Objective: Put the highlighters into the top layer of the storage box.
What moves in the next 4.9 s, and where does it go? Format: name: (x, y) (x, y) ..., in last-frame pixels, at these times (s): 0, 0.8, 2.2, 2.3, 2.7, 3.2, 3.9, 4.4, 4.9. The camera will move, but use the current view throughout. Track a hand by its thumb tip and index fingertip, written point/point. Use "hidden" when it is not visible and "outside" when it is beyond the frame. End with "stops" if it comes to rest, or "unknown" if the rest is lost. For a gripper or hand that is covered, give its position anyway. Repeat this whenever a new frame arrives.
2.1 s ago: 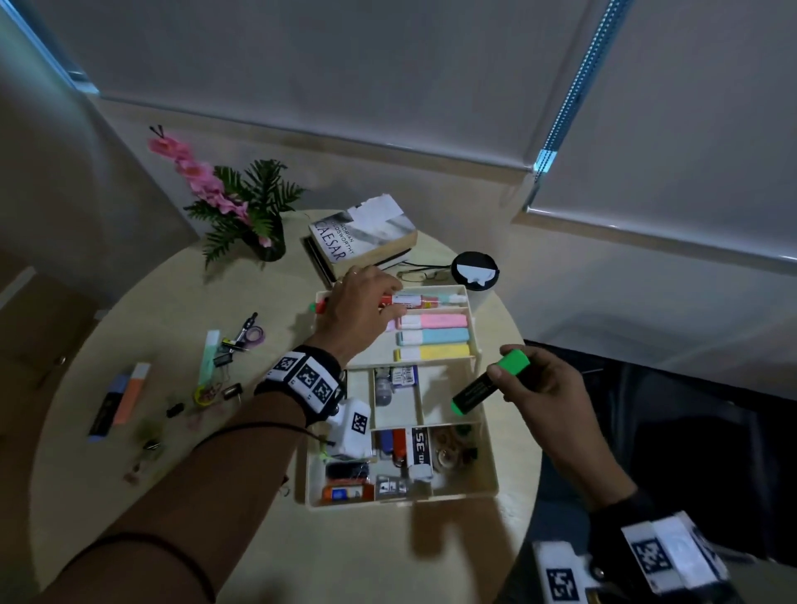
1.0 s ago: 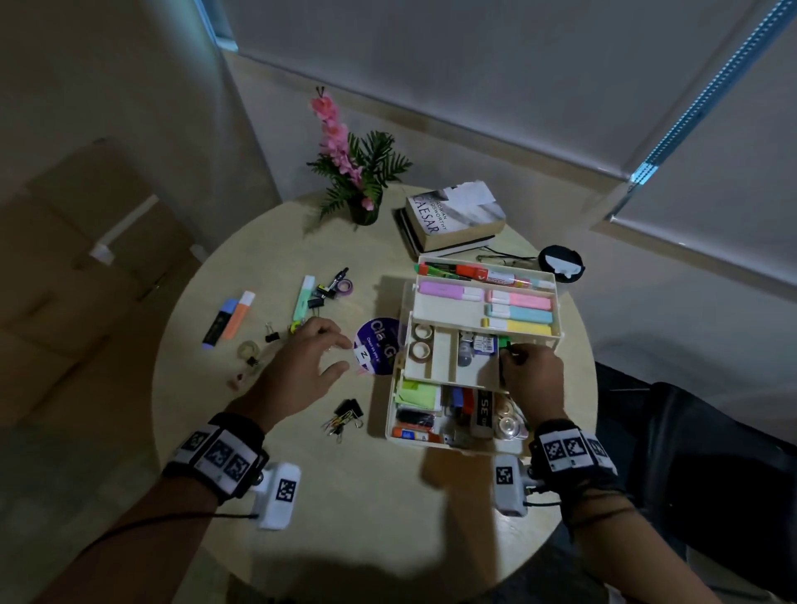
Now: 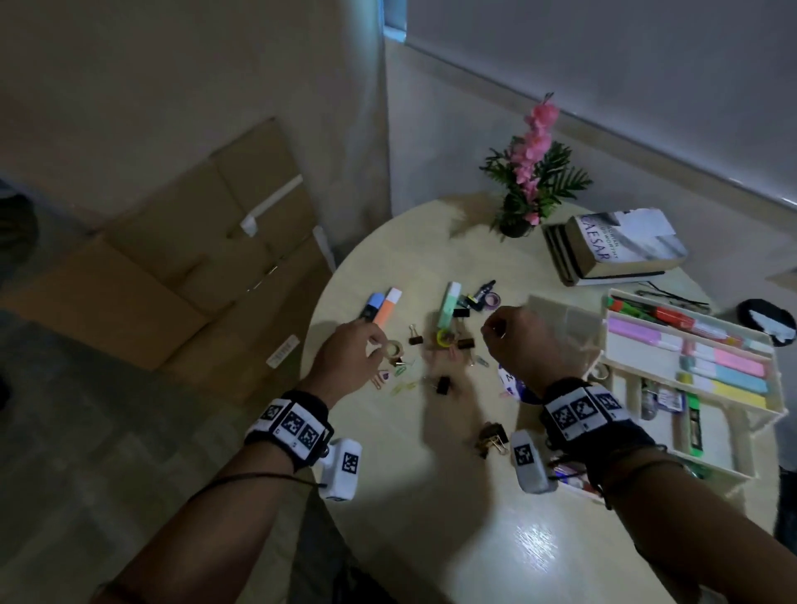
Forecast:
pastel mint highlighter: (448, 306) (447, 302) (763, 341) (746, 335) (650, 342) (646, 344) stops
black highlighter with blue cap: (370, 310) (365, 314) (577, 347) (588, 350) (600, 356) (646, 378) (666, 384) (738, 437) (708, 425)
left hand: (382, 351)/(384, 343) (360, 337)/(353, 322) (557, 380)/(566, 361) (570, 382)/(578, 360) (582, 392)/(593, 367) (641, 414)/(645, 381) (655, 413)/(679, 410) (741, 464)/(734, 458) (642, 466)/(640, 452)
right hand: (492, 330)/(489, 340) (440, 302)/(460, 294) (760, 343)/(772, 333) (732, 343)/(748, 346) (640, 357)/(644, 351) (644, 359)/(642, 357) (665, 355)/(666, 351) (744, 440)/(761, 475) (719, 429)/(721, 439)

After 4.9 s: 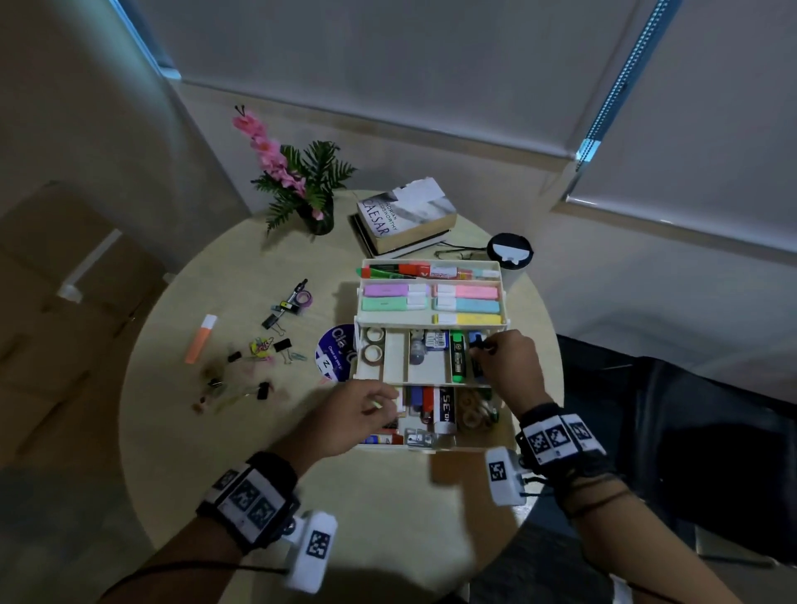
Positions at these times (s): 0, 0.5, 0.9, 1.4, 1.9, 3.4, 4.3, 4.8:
pastel orange highlighter: (201, 339) (201, 339) (198, 334) (206, 329) (285, 358) (429, 366) (491, 357) (487, 355)
round lime-green sharpener: (260, 347) (260, 347) (260, 347) (260, 347) (256, 346) (338, 342) (438, 362) (438, 359)
left hand: (394, 407)/(399, 395) (267, 388)/(275, 381) (195, 356)/(183, 351) (199, 349)/(192, 356) (245, 357)/(245, 336) (331, 345)/(332, 343) (442, 371)/(434, 375) (442, 372)/(440, 363)
right hand: (475, 353)/(480, 361) (464, 360)/(471, 374) (302, 397)/(308, 402) (245, 394)/(246, 401) (270, 361)/(267, 371) (437, 377)/(426, 365) (494, 383)/(497, 373) (491, 379)/(492, 374)

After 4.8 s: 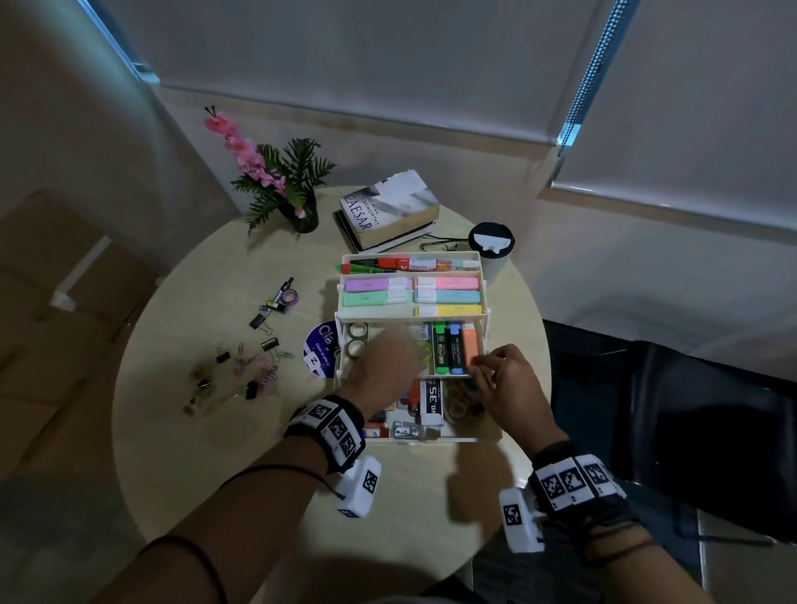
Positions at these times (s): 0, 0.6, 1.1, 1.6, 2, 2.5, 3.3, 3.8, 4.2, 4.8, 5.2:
left hand: (425, 364)/(423, 355) (399, 375)/(405, 369) (404, 385)/(409, 381) (399, 388)/(407, 386) (402, 387)/(410, 382) (402, 388)/(410, 383) (400, 389)/(408, 384) (400, 387)/(407, 385) (405, 382)/(411, 381) (474, 346)/(468, 365) (487, 351)/(473, 350)
right hand: (474, 369)/(476, 364) (461, 362)/(479, 363) (452, 348)/(469, 340) (460, 331)/(467, 327) (464, 335)/(464, 328) (465, 331)/(474, 328) (462, 335)/(470, 333) (461, 352)/(474, 334) (456, 368)/(470, 330) (476, 359)/(476, 347) (490, 379)/(490, 359)

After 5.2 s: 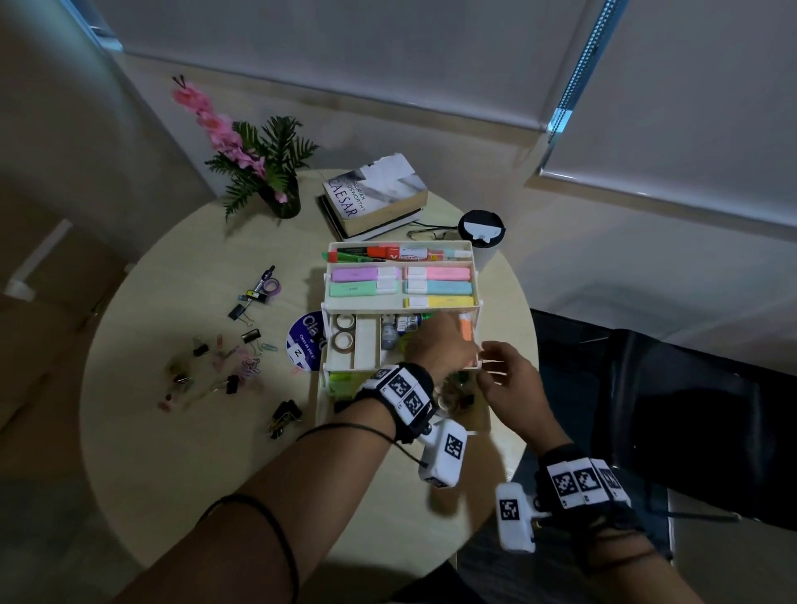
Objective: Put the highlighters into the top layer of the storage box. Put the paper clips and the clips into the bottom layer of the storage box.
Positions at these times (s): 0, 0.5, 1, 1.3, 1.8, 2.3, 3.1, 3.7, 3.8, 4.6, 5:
pastel orange highlighter: (466, 329) (378, 283) (370, 300) (364, 303) stops
black and silver pen: (263, 280) (263, 280) (263, 280) (263, 280) (263, 280) (263, 280) (263, 280) (253, 301) (249, 318) (247, 346) (257, 346)
bunch of binder clips and paper clips: (234, 364) (234, 364) (234, 364) (234, 364) (234, 364) (237, 369) (252, 391) (248, 392) (243, 396) (249, 397) (249, 397)
left hand: (478, 343)/(464, 342) (362, 287)/(362, 283) (346, 303)/(346, 300) (259, 316)/(270, 316) (197, 405)/(202, 386) (214, 417)/(223, 387) (167, 415)/(178, 385) (167, 404)/(180, 378) (175, 403)/(187, 380) (239, 360)/(229, 365) (249, 362)/(226, 371)
right hand: (481, 371)/(480, 351) (431, 326)/(426, 302) (393, 339)/(384, 302) (374, 345)/(367, 301) (269, 404)/(273, 384) (265, 413)/(270, 402) (254, 382)/(263, 344) (222, 338)/(233, 313) (223, 354)/(229, 329) (284, 430)/(279, 390) (272, 428)/(265, 412)

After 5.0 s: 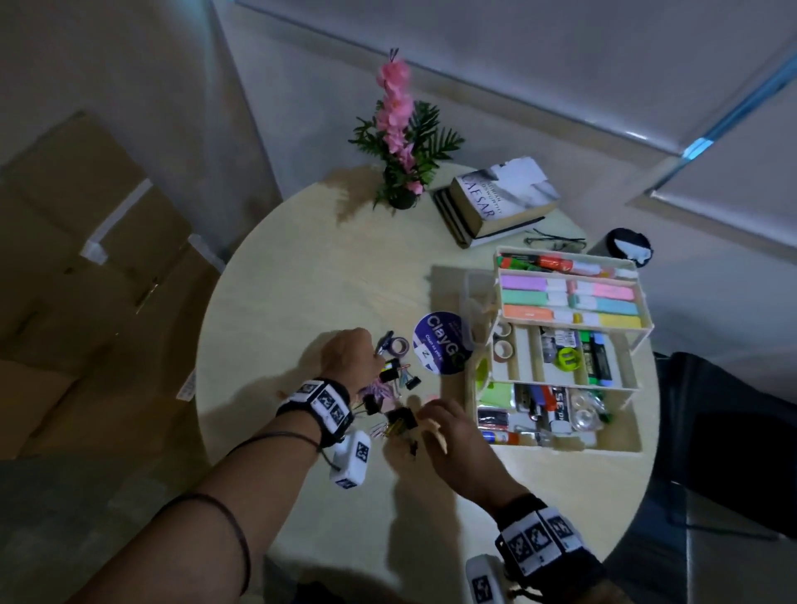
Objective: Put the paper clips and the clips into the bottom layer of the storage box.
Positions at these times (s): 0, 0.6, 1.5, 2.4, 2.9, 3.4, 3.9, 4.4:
black and silver pen: (382, 342) (407, 302) (615, 252) (656, 266) (664, 260) (633, 265) (615, 266) (547, 252)
red marker: (572, 266) (572, 266) (568, 266) (623, 258) (637, 249) (608, 267) (587, 271) hidden
black highlighter with pink cap: hidden hidden hidden hidden hidden (558, 264) (566, 225) (535, 233)
left hand: (381, 360)/(362, 368) (412, 316)/(405, 320) (557, 266)/(545, 259) (596, 250)/(589, 244) (573, 268)/(557, 259) (564, 259)/(561, 261) (581, 224)/(570, 225) (545, 194)/(538, 191)
right hand: (428, 434)/(418, 416) (596, 280)/(588, 255) (643, 253)/(644, 253) (656, 275)/(661, 265) (669, 266)/(671, 257) (644, 278)/(641, 266) (623, 280)/(613, 268) (570, 248)/(563, 247)

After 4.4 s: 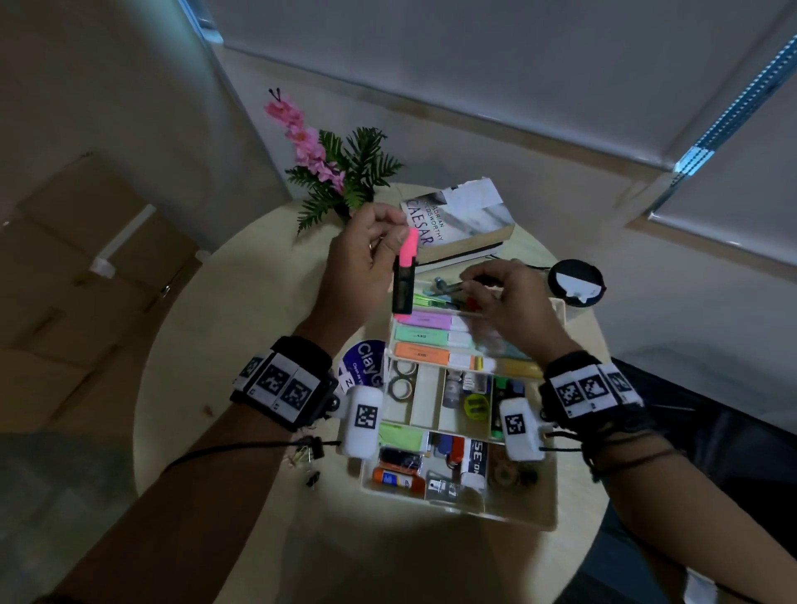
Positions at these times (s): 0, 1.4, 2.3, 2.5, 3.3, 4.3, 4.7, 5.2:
black highlighter with pink cap: (405, 270) (541, 418) (537, 412) stops
small purple tape roll: (321, 374) (321, 374) (321, 374) (321, 374) (331, 399) (399, 408) (395, 405) hidden
yellowish tape roll: hidden hidden hidden (240, 425) (259, 415) (347, 403) (376, 401) (398, 406)
left hand: (400, 231)/(400, 227) (495, 451)/(508, 433) (272, 445)/(283, 439) (228, 457)/(238, 450) (239, 432)/(255, 422) (333, 420)/(339, 409) (364, 418)/(370, 408) (390, 417)/(392, 405)
right hand: (471, 285)/(463, 283) (539, 441)/(553, 435) (375, 440)/(359, 433) (338, 412)/(332, 387) (324, 404)/(323, 398) (399, 423)/(395, 410) (390, 417)/(393, 409) (420, 423)/(417, 406)

